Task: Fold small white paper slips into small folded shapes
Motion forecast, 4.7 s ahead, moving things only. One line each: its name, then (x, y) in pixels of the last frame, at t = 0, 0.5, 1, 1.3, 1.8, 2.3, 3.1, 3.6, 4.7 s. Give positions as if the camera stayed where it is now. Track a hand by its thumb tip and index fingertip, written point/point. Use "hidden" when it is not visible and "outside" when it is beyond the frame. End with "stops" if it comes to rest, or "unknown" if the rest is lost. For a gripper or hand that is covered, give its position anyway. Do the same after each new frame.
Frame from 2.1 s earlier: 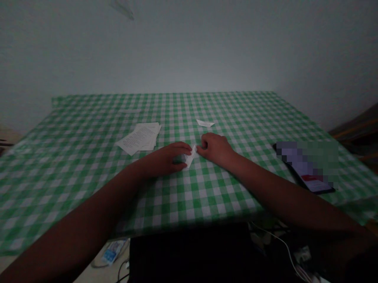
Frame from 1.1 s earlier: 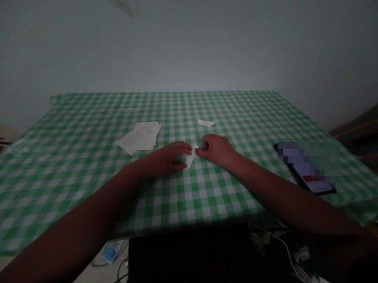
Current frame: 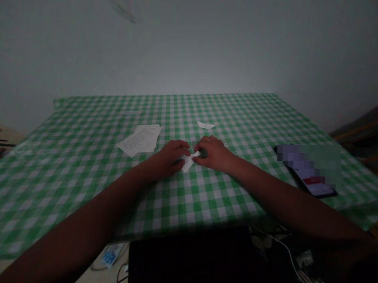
left hand: (184, 162)/(191, 158) (190, 170)/(189, 156) (190, 167)/(190, 157) (188, 165)/(192, 157) (184, 159)/(187, 155) (184, 160)/(187, 156) (187, 161)/(190, 157) (184, 159)/(186, 157) (186, 156)/(186, 157)
right hand: (193, 160)/(195, 152) (196, 161)/(198, 155) (195, 161)/(196, 154) (193, 157)/(194, 156) (195, 156)/(195, 154) (196, 153)/(195, 154) (195, 155)/(195, 155) (201, 157)/(201, 159) (196, 158)/(196, 155)

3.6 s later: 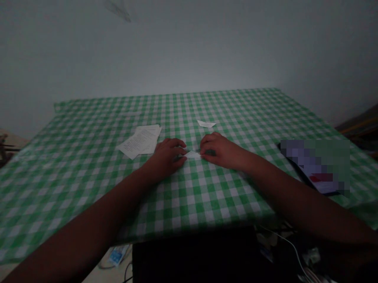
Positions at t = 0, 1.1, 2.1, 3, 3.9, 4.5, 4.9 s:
right hand: (202, 156)/(202, 158) (198, 157)/(197, 154) (195, 156)/(197, 155) (201, 152)/(200, 152) (195, 154)/(193, 155) stops

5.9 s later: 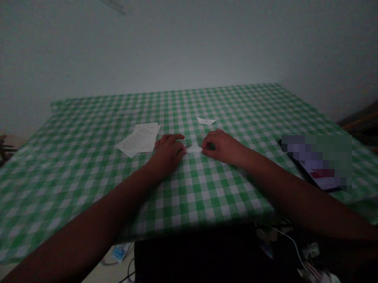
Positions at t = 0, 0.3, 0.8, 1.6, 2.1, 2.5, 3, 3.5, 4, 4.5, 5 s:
small white folded paper: (194, 149) (193, 148) (191, 147) (193, 154) (191, 156) (191, 156) (192, 157) (191, 157) (191, 157) (193, 150) (192, 148)
left hand: (184, 151)/(184, 153) (183, 151)/(183, 151) (182, 151)/(182, 150) (186, 160)/(192, 160) (179, 158)/(191, 156) (177, 159)/(191, 154) (176, 159)/(191, 154) (177, 159)/(191, 155) (179, 159)/(191, 154) (184, 158)/(192, 155) (179, 158)/(195, 154)
right hand: (203, 151)/(203, 150) (202, 149)/(202, 152) (201, 148)/(199, 147) (192, 157)/(200, 151) (191, 161)/(197, 157) (192, 162)/(197, 157) (192, 163)/(196, 157) (191, 157)/(197, 156) (190, 156)/(198, 156) (204, 149)/(202, 151) (205, 153)/(201, 154)

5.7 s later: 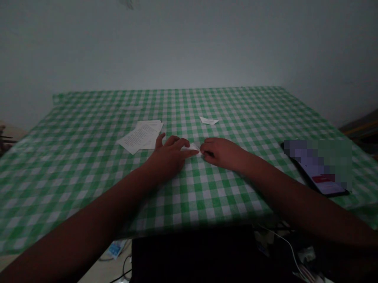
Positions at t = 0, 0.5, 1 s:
right hand: (204, 156)/(204, 158) (207, 152)/(204, 149) (203, 153)/(202, 152)

